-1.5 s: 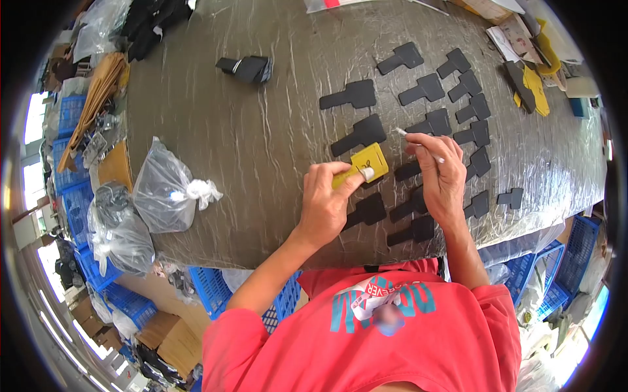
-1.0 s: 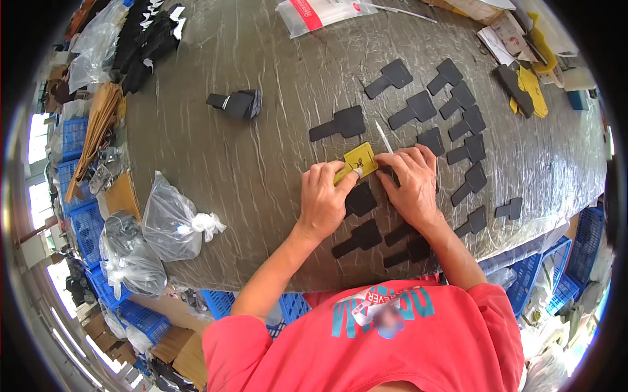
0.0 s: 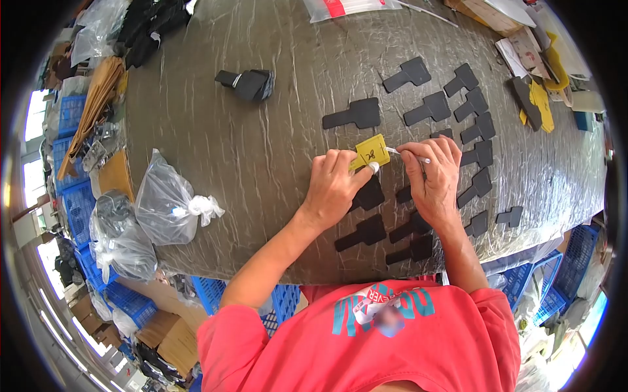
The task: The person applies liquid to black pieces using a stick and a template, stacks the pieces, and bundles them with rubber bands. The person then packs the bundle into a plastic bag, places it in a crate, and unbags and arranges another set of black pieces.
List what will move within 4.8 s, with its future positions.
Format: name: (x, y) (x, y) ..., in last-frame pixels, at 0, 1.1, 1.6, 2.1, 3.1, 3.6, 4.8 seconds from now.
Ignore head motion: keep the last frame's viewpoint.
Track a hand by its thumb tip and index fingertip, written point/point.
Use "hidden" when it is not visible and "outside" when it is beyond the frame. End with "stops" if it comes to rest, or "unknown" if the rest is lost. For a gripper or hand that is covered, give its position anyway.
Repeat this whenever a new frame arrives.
yellow template: (371, 153) (368, 151) (369, 133) (362, 121) (361, 118) (361, 118) (356, 119)
white stick: (407, 155) (394, 165) (413, 119) (390, 109) (415, 118) (397, 115) (375, 105)
left hand: (356, 176)/(374, 167) (357, 177)/(370, 169) (345, 153)/(363, 140) (342, 144)/(357, 132) (348, 144)/(366, 133) stops
right hand: (405, 153)/(405, 149) (385, 162)/(384, 159) (407, 129)/(404, 119) (383, 130)/(384, 111) (408, 118)/(404, 107) (392, 113)/(392, 108) (371, 104)/(373, 106)

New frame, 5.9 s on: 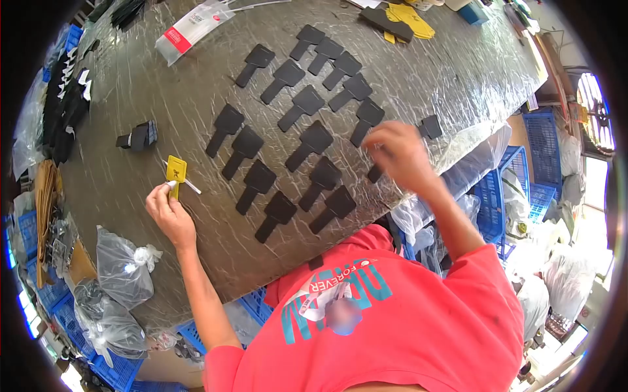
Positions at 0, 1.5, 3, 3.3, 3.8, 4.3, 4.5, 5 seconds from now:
stack of black pieces: hidden (365, 134) (329, 64) (308, 54) (311, 54) (292, 43) (246, 71) (260, 51)
black paddle-shaped piece: (336, 207) (336, 207) (351, 197) (326, 154) (331, 153) (317, 117) (322, 114) hidden
left hand: (170, 199)/(168, 185) (326, 210)/(319, 178) (332, 214)/(336, 187) (310, 172)/(309, 147) (311, 172)/(311, 140) (295, 126)/(294, 107) (298, 134)/(299, 110) (276, 242)/(272, 214)
right hand: (373, 150)/(366, 145) (378, 140)/(374, 131) (331, 66)/(320, 53) (316, 58)/(303, 47) (321, 60)/(304, 48) (294, 53)/(279, 39) (257, 73)/(235, 62) (266, 67)/(246, 53)

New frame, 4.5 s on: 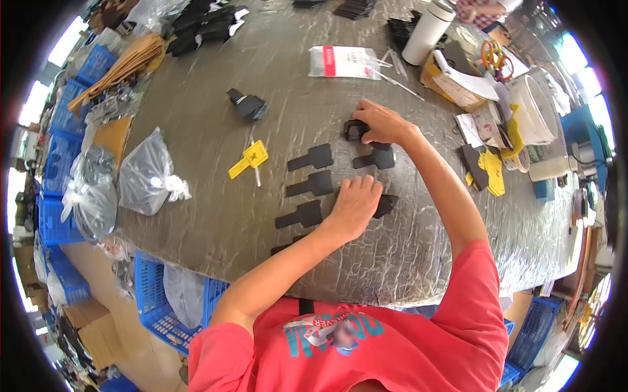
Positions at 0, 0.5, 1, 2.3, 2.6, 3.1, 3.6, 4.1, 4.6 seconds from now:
stack of black pieces: (359, 131) (380, 126) (374, 167) (310, 222) (299, 233) (312, 227) (316, 239) (310, 233) (319, 238)
left hand: (360, 206)/(374, 191) (284, 265)/(300, 245) (285, 266)/(299, 245) (292, 226)/(296, 209) (284, 236)/(285, 213) (295, 229)/(300, 205) (294, 227)/(302, 217) (282, 217)/(290, 204) (295, 244)/(303, 244)
right hand: (365, 139)/(357, 118) (375, 141)/(369, 118) (372, 176)/(369, 155) (301, 214)/(301, 193) (309, 249)/(296, 212) (327, 242)/(332, 209) (325, 250)/(324, 221) (326, 248)/(324, 221) (335, 229)/(320, 223)

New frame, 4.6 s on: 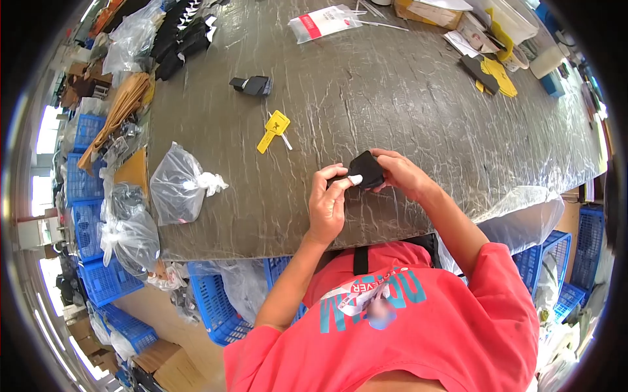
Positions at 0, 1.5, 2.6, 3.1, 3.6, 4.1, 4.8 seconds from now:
stack of black pieces: (364, 172) (386, 164) (463, 101) (418, 148) (374, 233) (336, 189) (292, 290)
left hand: (343, 184)/(351, 180) (372, 165)/(373, 140) (453, 64)/(452, 59) (401, 139)/(400, 111) (344, 180)/(342, 165) (276, 234)/(286, 232) (259, 227)/(263, 215)
right hand: (376, 159)/(360, 162) (395, 176)/(390, 155) (475, 116)/(467, 96) (441, 171)/(431, 145) (395, 233)/(366, 217) (355, 200)/(328, 182) (315, 287)/(286, 280)

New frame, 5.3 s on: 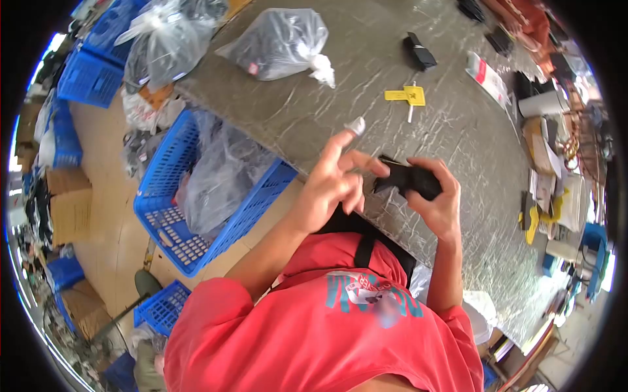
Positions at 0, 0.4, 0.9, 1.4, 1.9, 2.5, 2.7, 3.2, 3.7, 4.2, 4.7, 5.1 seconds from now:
banded bundle of black pieces: (420, 53) (420, 53) (420, 53) (420, 53) (420, 53) (451, 49) (568, 132) (553, 218) (577, 260) (514, 142) (531, 169) (525, 245)
stack of black pieces: (409, 179) (404, 171) (399, 166) (404, 164) (430, 46) (455, 45) (585, 126) (571, 216) (589, 265) (523, 143) (539, 179) (535, 255)
clear plastic bag: (224, 181) (224, 181) (224, 181) (220, 174) (257, 75) outside (503, 31) (543, 176) (569, 197) (537, 160) (591, 187) (598, 246)
left hand: (356, 179)/(362, 131) (273, 152)/(270, 134) (250, 173)/(251, 160) (236, 178)/(237, 165) (151, 133)/(161, 85) outside (488, 35)/outside (523, 142)/(540, 112) (551, 168)/(574, 153) (546, 212)/(566, 194) unknown
right hand: (414, 192)/(417, 161) (410, 183)/(408, 158) (405, 172)/(403, 156) (408, 173)/(407, 152) (439, 48)/(433, 40) (460, 48)/(454, 42) (582, 150)/(564, 95) (559, 239)/(563, 200) (576, 280)/(593, 231) (505, 168)/(514, 147) (569, 209)/(566, 194) unknown

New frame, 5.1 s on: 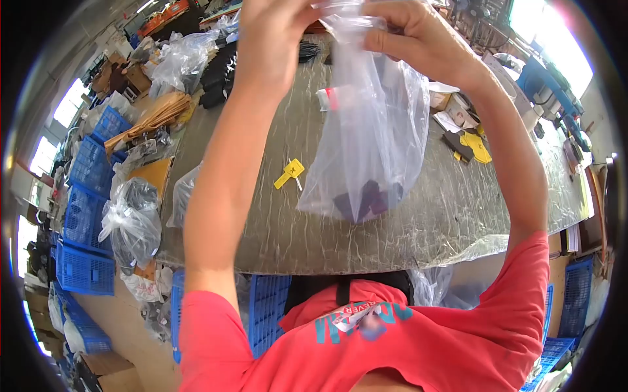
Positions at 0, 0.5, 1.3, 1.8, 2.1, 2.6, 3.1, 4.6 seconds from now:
banded bundle of black pieces: (361, 203) (347, 252) (256, 211) (414, 184) (329, 186) hidden hidden (431, 296)
stack of black pieces: (371, 200) (357, 249) (258, 209) (418, 172) (331, 185) hidden hidden (431, 299)
clear plastic bag: (365, 132) (355, 181) (285, 166) (400, 171) (333, 171) (337, 183) (325, 209) (447, 290)
left hand: (294, 0)/outside (317, 185)/(359, 191) (256, 169)/(269, 147) (373, 125)/(372, 110) (329, 146)/(328, 132) (324, 173)/(319, 146) (314, 168)/(325, 162) (398, 267)/(415, 239)
right hand: (365, 43)/(369, 40) (388, 82)/(397, 79) (378, 161)/(370, 146) (312, 199)/(305, 202) (354, 167)/(342, 144) (349, 176)/(349, 154) (334, 205)/(328, 187) (446, 310)/(440, 304)

